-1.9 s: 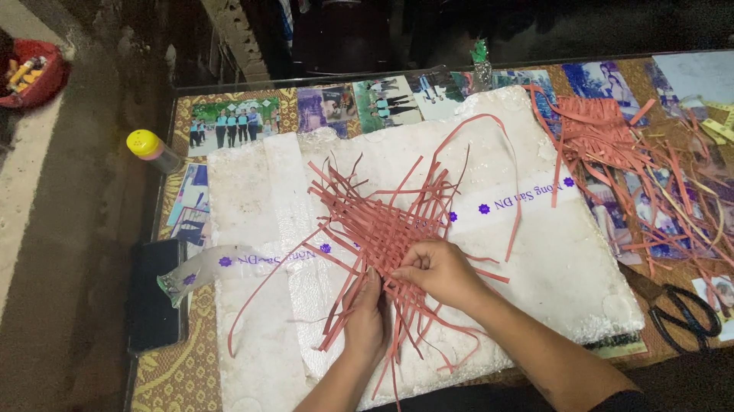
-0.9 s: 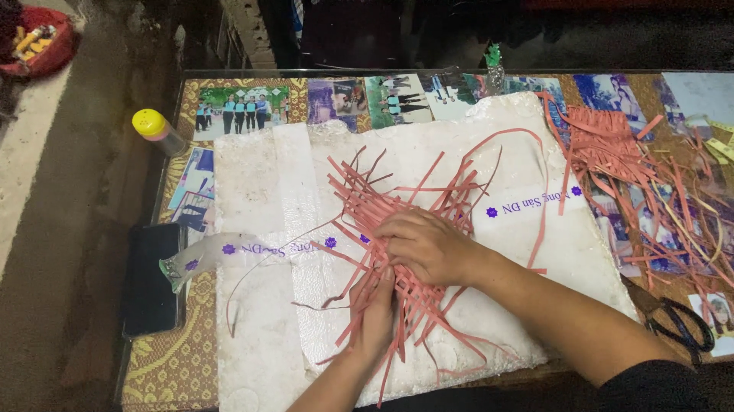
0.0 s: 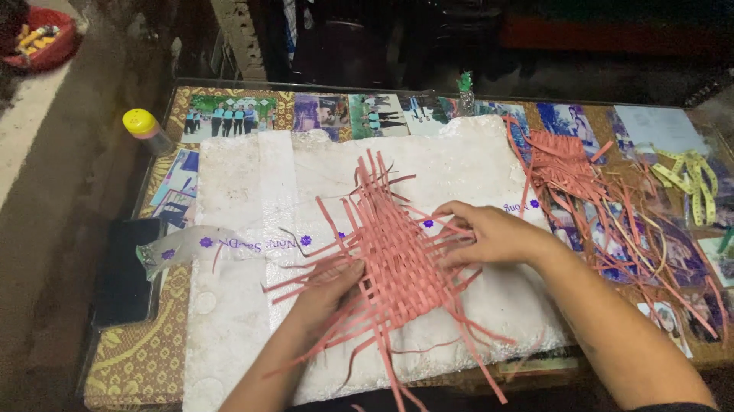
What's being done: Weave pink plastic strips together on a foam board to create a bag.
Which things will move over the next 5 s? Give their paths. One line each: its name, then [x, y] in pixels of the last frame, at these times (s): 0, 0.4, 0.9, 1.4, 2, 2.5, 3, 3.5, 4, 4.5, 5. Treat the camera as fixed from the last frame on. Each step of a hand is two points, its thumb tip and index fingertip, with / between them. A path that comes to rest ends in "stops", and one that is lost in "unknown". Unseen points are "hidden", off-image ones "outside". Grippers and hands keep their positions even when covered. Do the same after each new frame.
pink woven strip panel with long loose ends: [396, 263] [419, 241] [361, 252] [371, 253] [372, 251] [360, 269] [355, 279] [354, 280] [354, 282] [354, 284] [360, 287]
left hand: [360, 265]/[373, 260] [300, 194]/[308, 192] [341, 276]/[324, 255] [378, 320]/[371, 275] [367, 299]/[369, 284] [342, 274]/[330, 254] [339, 284]/[324, 271] [339, 289]/[324, 273] [339, 288]/[318, 257] [339, 289]/[322, 269] [341, 285]/[325, 274]
right hand: [442, 268]/[433, 218] [471, 285]/[495, 254] [407, 304]/[425, 276] outside/[382, 394] [372, 254]/[364, 235] [366, 268]/[352, 258] [351, 277]/[347, 267] [348, 276]/[340, 261] [349, 277]/[330, 258] [350, 278]/[338, 265] [375, 259]/[363, 245]

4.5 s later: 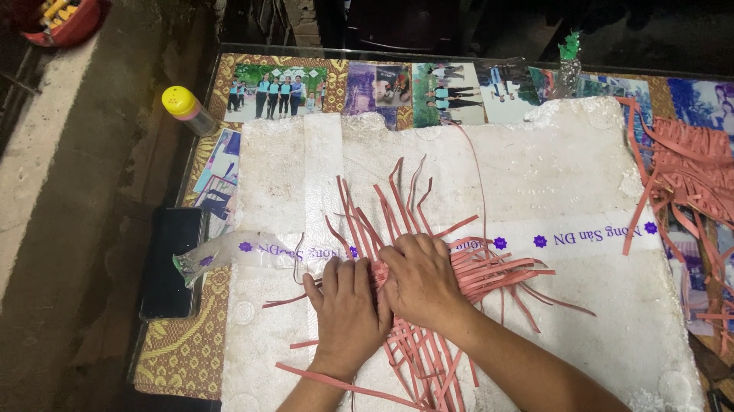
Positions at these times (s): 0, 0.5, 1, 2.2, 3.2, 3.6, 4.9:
pink woven strip panel with long loose ends: [401, 284] [408, 289] [419, 289] [416, 262] [474, 244] [495, 264] [490, 291]
left hand: [384, 289]/[366, 263] [387, 286]/[369, 270] [413, 296]/[379, 261] outside/[310, 406] [467, 408]/[461, 367] [408, 369]/[406, 379] outside
right hand: [397, 276]/[384, 260] [428, 258]/[415, 240] [407, 267]/[417, 249] [397, 313]/[377, 260] [504, 329]/[481, 308] [493, 361]/[484, 348] [471, 405]/[464, 400]

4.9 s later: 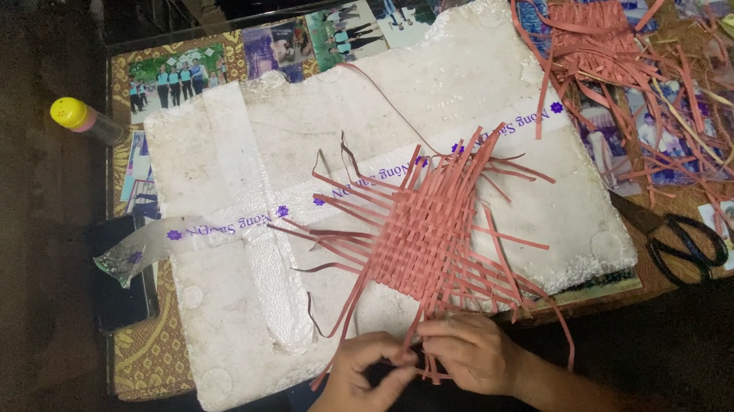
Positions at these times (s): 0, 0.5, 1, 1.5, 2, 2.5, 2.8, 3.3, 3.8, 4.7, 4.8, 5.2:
pink woven strip panel with long loose ends: [427, 237] [430, 237] [363, 208] [355, 212] [350, 214] [351, 213] [354, 216] [346, 214] [350, 215] [353, 217] [354, 216] [344, 212]
left hand: [410, 363]/[416, 359] [437, 287]/[435, 314] [395, 246]/[398, 278] [388, 251]/[398, 287] [382, 247]/[400, 282] [378, 253]/[394, 264] [380, 255]/[392, 234] [373, 251]/[399, 250] [376, 251]/[390, 236] [383, 254]/[395, 239] [380, 253]/[401, 247] [374, 251]/[389, 244]
right hand: [432, 347]/[426, 344] [450, 368]/[444, 360] [447, 270]/[429, 268] [419, 259]/[404, 260] [402, 247]/[408, 271] [402, 251]/[410, 271] [401, 250]/[408, 270] [400, 266]/[398, 272] [400, 258]/[406, 273] [392, 250]/[399, 265] stops

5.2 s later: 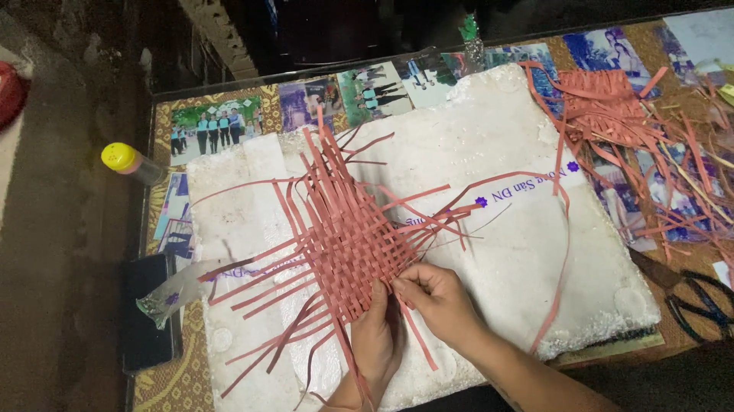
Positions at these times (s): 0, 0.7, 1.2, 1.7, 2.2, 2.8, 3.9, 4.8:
left hand: [377, 284]/[392, 278] [375, 284]/[392, 277] [372, 286]/[390, 278] [373, 284]/[390, 274] [373, 283]/[391, 272] [372, 282]/[391, 268] [379, 285]/[381, 267] [379, 287]/[376, 263]

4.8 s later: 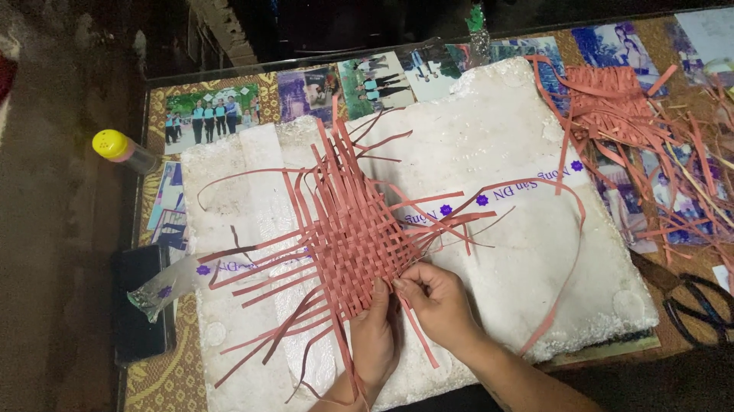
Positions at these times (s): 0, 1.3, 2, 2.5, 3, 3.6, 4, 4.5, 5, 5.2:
pink woven strip panel with long loose ends: [357, 245] [378, 277] [378, 274] [378, 274] [376, 283] [371, 288] [377, 287] [375, 285] stops
left hand: [379, 283]/[376, 257] outside/[411, 397] [405, 326]/[402, 293] [408, 329]/[404, 300] [395, 295]/[394, 293] [395, 289]/[395, 293] [390, 272]/[386, 283] [379, 266]/[378, 274] [393, 284]/[386, 264] [393, 282]/[387, 271]
right hand: [399, 280]/[401, 291] [426, 294]/[429, 306] [428, 304]/[442, 315] [420, 295]/[437, 309] [432, 331]/[426, 322] [423, 327]/[429, 328] [428, 321]/[432, 322] [425, 310]/[431, 312] [423, 313]/[425, 305] [421, 313]/[424, 307]

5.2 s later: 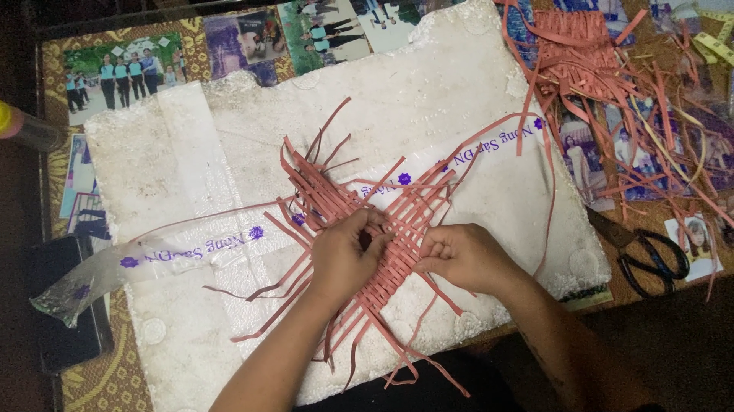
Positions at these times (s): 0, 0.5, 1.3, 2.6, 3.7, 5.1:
left hand: [390, 237]/[383, 226] [390, 232]/[376, 230] [377, 219]/[359, 202] [383, 237]/[369, 182] [252, 352]/[235, 354] [379, 292]/[393, 253]
right hand: [420, 267]/[423, 261] [428, 263]/[429, 261] [417, 252]/[434, 257] [398, 232]/[389, 228] [412, 242]/[402, 249] [426, 243]/[418, 248]

